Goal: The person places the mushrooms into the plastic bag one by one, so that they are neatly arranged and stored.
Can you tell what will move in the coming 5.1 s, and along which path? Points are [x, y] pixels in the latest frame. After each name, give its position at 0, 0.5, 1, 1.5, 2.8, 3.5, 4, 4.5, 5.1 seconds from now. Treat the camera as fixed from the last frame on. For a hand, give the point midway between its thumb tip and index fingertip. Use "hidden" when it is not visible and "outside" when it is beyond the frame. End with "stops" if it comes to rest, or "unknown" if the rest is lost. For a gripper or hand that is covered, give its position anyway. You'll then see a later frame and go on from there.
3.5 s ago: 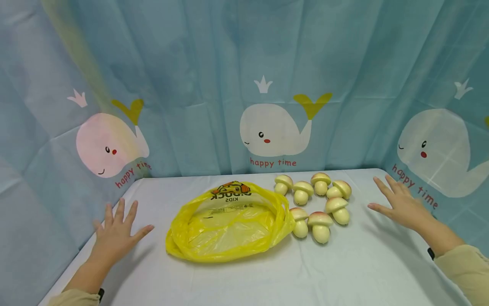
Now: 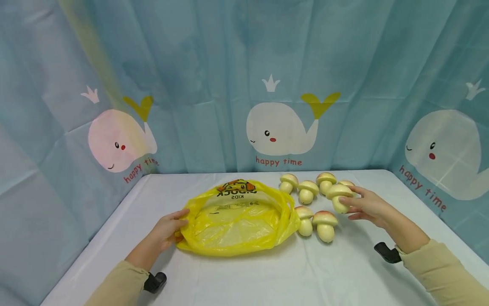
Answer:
cream toy mushroom: [340, 197] [332, 193] [320, 190] [305, 185] [268, 184] [250, 183] [240, 189] [230, 195] [230, 202]
right hand: [343, 194] [330, 189] [317, 188] [303, 182] [265, 181] [246, 182] [236, 189] [227, 198] [225, 205]

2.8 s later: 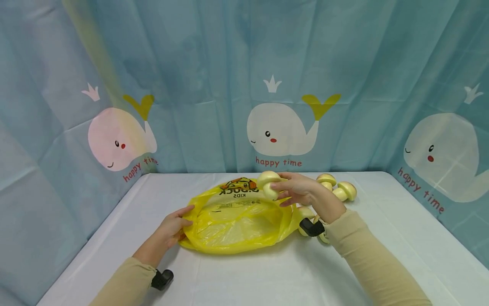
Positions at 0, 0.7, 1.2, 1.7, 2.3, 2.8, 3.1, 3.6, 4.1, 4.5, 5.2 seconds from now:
cream toy mushroom: [269, 184] [251, 183] [241, 188] [231, 195] [231, 202] stops
right hand: [267, 181] [248, 182] [237, 188] [227, 198] [226, 204] [225, 205] [226, 205] [227, 204] [227, 205] [235, 203] [238, 190]

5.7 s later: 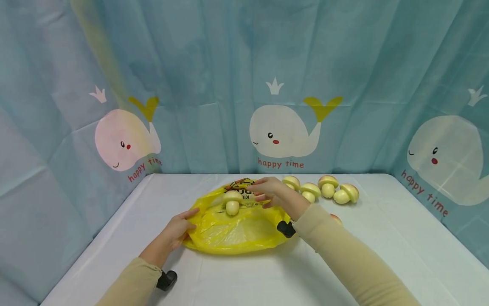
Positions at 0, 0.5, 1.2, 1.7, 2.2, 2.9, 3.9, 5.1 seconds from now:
cream toy mushroom: [333, 224] [333, 224] [333, 224] [333, 224] [333, 224] [333, 224] [330, 228] [322, 201]
right hand: [246, 187] [257, 183] [269, 178] [280, 177] [295, 182] [314, 194] [324, 219] [317, 194]

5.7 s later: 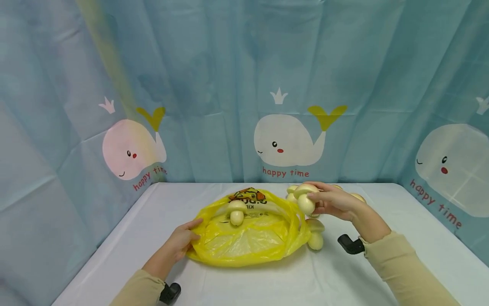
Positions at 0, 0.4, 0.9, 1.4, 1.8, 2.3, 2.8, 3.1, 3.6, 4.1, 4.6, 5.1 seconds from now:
cream toy mushroom: [306, 198] [294, 194] [271, 198] [257, 206] [257, 210] stops
right hand: [301, 192] [289, 191] [265, 194] [254, 207] [256, 212] [253, 213] [252, 213] [253, 214] [253, 214] [253, 215] [258, 213] [270, 206]

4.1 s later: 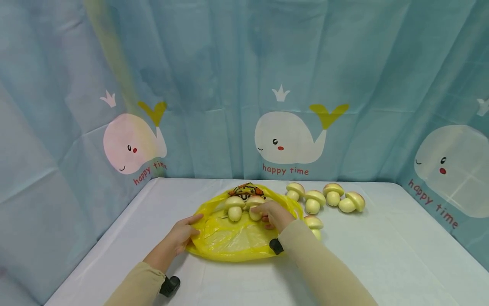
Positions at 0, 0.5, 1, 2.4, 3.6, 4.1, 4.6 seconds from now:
cream toy mushroom: [313, 227] [313, 227] [313, 227] [313, 227] [315, 227] [314, 211] [297, 196]
right hand: [252, 211] [258, 209] [270, 202] [309, 217] [309, 221] [311, 205] [292, 192]

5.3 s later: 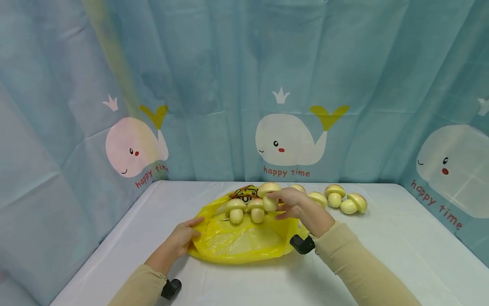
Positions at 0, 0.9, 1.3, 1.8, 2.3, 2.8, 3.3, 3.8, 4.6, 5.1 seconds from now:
cream toy mushroom: [257, 210] [257, 210] [257, 210] [257, 210] [257, 210] [257, 210] [245, 214] stops
cream toy mushroom: [270, 196] [271, 208] [269, 213] [265, 209] [267, 215] [266, 216] [270, 210] stops
right hand: [264, 196] [269, 208] [265, 214] [259, 212] [265, 215] [258, 212] [226, 209] [217, 215] [234, 212] [237, 214]

